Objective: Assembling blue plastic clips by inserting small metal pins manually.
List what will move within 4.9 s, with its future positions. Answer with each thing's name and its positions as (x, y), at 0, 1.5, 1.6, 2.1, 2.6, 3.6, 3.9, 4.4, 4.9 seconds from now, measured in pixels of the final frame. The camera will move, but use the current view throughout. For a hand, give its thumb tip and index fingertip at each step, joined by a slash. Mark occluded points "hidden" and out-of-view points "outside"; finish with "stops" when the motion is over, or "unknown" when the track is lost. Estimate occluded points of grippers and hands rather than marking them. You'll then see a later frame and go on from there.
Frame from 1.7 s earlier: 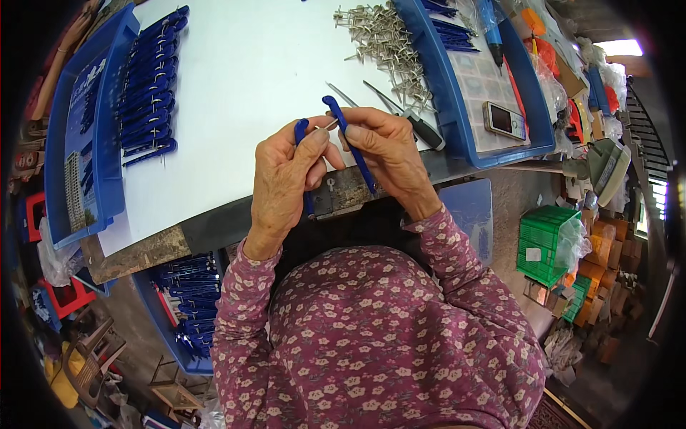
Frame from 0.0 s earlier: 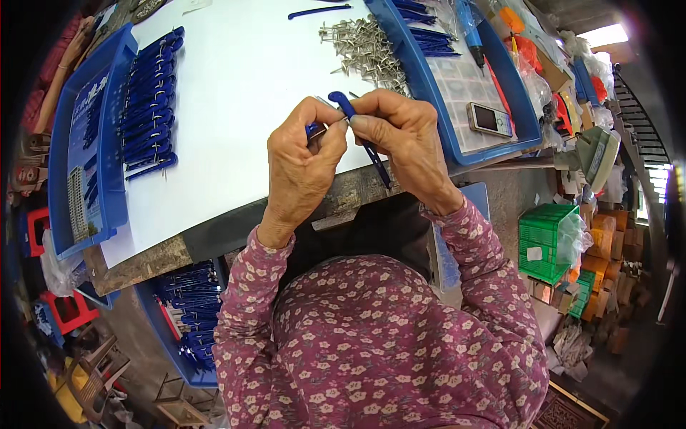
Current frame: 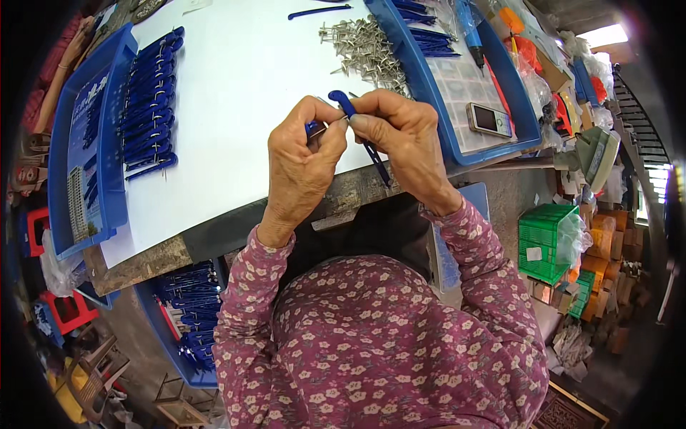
blue plastic clip arm with metal pin: (314, 131) (316, 154) (318, 154) (326, 120) (283, 129) (308, 96) (300, 88) (290, 96) (313, 103)
blue plastic clip arm: (364, 138) (365, 145) (368, 150) (394, 139) (343, 85) (336, 99) (335, 110) (343, 113) (365, 75)
left hand: (344, 122)/(341, 127) (342, 114)/(348, 117) (345, 113)/(350, 119) (355, 117)/(351, 125) (344, 121)/(348, 114) (325, 91)/(322, 97) (319, 85)/(316, 91) (320, 87)/(321, 97) (329, 102)/(329, 103)
right hand: (354, 124)/(347, 116) (372, 120)/(358, 96) (373, 121)/(359, 99) (380, 121)/(365, 103) (355, 95)/(357, 118) (339, 80)/(330, 79) (334, 68)/(327, 59) (342, 108)/(326, 67) (344, 97)/(339, 102)

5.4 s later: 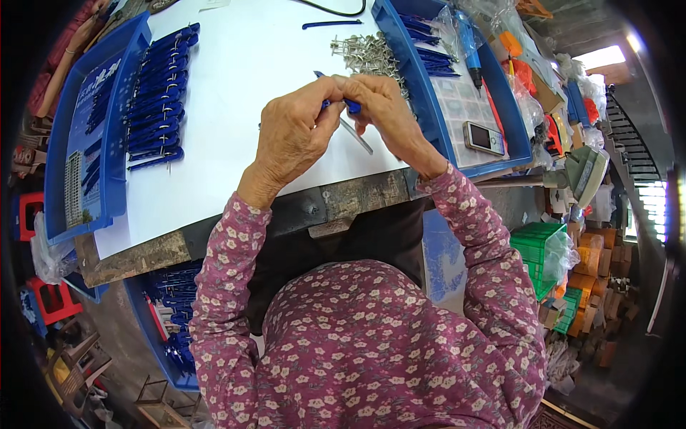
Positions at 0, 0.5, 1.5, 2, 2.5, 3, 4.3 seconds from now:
blue plastic clip arm with metal pin: (324, 105) (294, 90) (291, 91) (290, 94) (291, 123) (286, 118) (333, 133)
blue plastic clip arm: (341, 97) (327, 104) (334, 81) (341, 88) (331, 113) (305, 121) (322, 124)
left hand: (338, 106)/(342, 101) (321, 90)/(316, 88) (325, 94)/(317, 97) (326, 97)/(319, 99) (307, 99)/(304, 97) (282, 112)/(283, 110) (324, 105)/(329, 79)
right hand: (342, 81)/(340, 106) (339, 69)/(334, 107) (358, 63)/(335, 99) (370, 86)/(323, 119) (324, 123)/(335, 130) (304, 137)/(324, 140) (333, 112)/(317, 110)

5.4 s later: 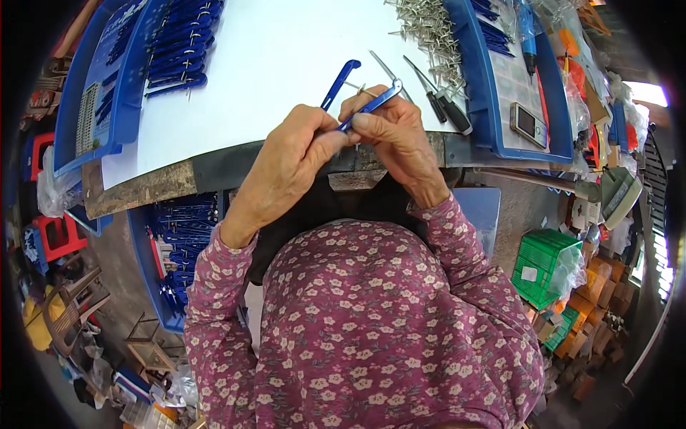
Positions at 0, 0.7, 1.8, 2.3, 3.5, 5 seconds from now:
blue plastic clip arm with metal pin: (336, 88) (292, 137) (291, 137) (298, 137) (186, 176) (271, 154)
blue plastic clip arm: (368, 107) (306, 165) (300, 165) (307, 163) (195, 194) (275, 174)
left hand: (332, 135)/(331, 134) (275, 170)/(276, 160) (259, 167)/(262, 155) (265, 169)/(266, 158) (167, 208)/(168, 196) (229, 191)/(231, 177)
right hand: (360, 116)/(356, 109) (326, 178)/(308, 124) (337, 171)/(326, 120) (345, 172)/(334, 120) (235, 189)/(212, 155) (312, 175)/(299, 141)

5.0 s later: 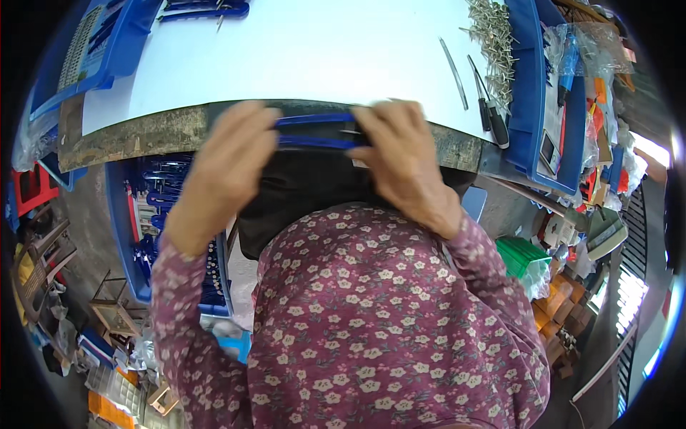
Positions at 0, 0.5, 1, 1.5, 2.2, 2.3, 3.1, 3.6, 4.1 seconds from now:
blue plastic clip arm with metal pin: (315, 118) (214, 129) (266, 112) (351, 118) (342, 116) (342, 114) (239, 114) (308, 118) (288, 117)
blue plastic clip arm: (315, 142) (219, 149) (268, 131) (349, 136) (338, 131) (338, 130) (240, 128) (308, 131) (285, 128)
left hand: (253, 151)/(260, 135) (174, 162)/(180, 153) (212, 143)/(222, 129) (294, 133)/(305, 122) (278, 127)/(290, 118) (282, 127)/(292, 117) (186, 139)/(191, 130) (257, 131)/(265, 117) (247, 135)/(251, 110)
right hand: (352, 152)/(352, 111) (267, 148)/(262, 116) (313, 133)/(311, 110) (386, 150)/(391, 120) (377, 143)/(382, 118) (379, 143)/(384, 117) (288, 130)/(286, 111) (354, 143)/(359, 122) (328, 139)/(330, 119)

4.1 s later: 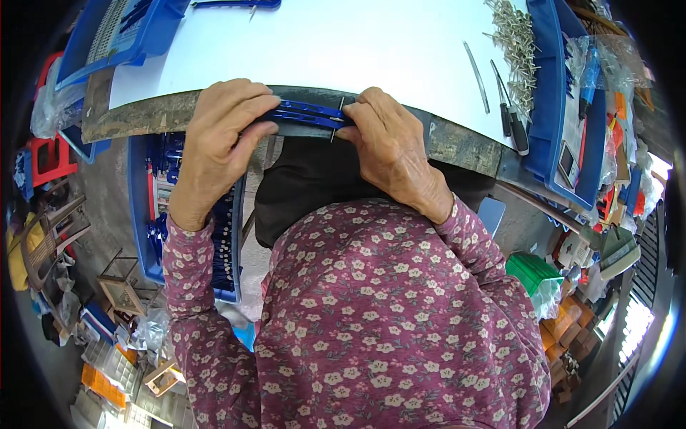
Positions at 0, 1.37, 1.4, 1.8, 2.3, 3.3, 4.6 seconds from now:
blue plastic clip arm with metal pin: (309, 108) (368, 89) (374, 84) (396, 67) (418, 71) (427, 69) (424, 71)
blue plastic clip arm: (305, 119) (377, 92) (383, 88) (405, 71) (426, 75) (436, 74) (435, 77)
left hand: (268, 123)/(273, 99) (371, 120)/(371, 104) (377, 116)/(377, 100) (399, 97)/(399, 83) (420, 100)/(419, 88) (433, 92)/(430, 85) (430, 92)/(428, 85)
right hand: (347, 133)/(349, 112) (398, 59)/(390, 33) (404, 54)/(395, 28) (417, 49)/(409, 33) (434, 46)/(419, 52) (442, 43)/(451, 20) (441, 45)/(441, 28)

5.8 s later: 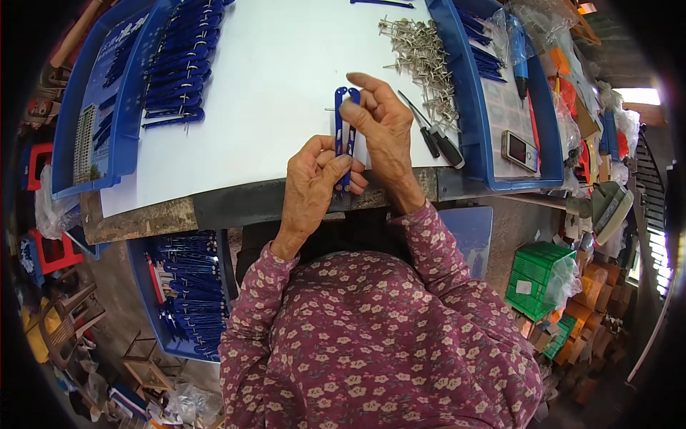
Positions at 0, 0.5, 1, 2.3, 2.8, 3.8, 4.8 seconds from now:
blue plastic clip arm with metal pin: (339, 135) (330, 133) (337, 122) (359, 124) (353, 131) (331, 139) (325, 140)
blue plastic clip arm: (352, 137) (344, 133) (370, 132) (374, 124) (368, 132) (344, 139) (338, 142)
left hand: (345, 155)/(348, 151) (340, 150)/(343, 148) (334, 150)/(332, 146) (368, 145)/(379, 147) (361, 153)/(369, 155) (339, 159)/(347, 162) (334, 157)/(345, 157)
right hand: (343, 108)/(350, 81) (341, 107)/(336, 99) (362, 113)/(366, 101) (374, 105)/(374, 95) (371, 99)/(364, 121) (339, 104)/(337, 121) (330, 121)/(329, 118)

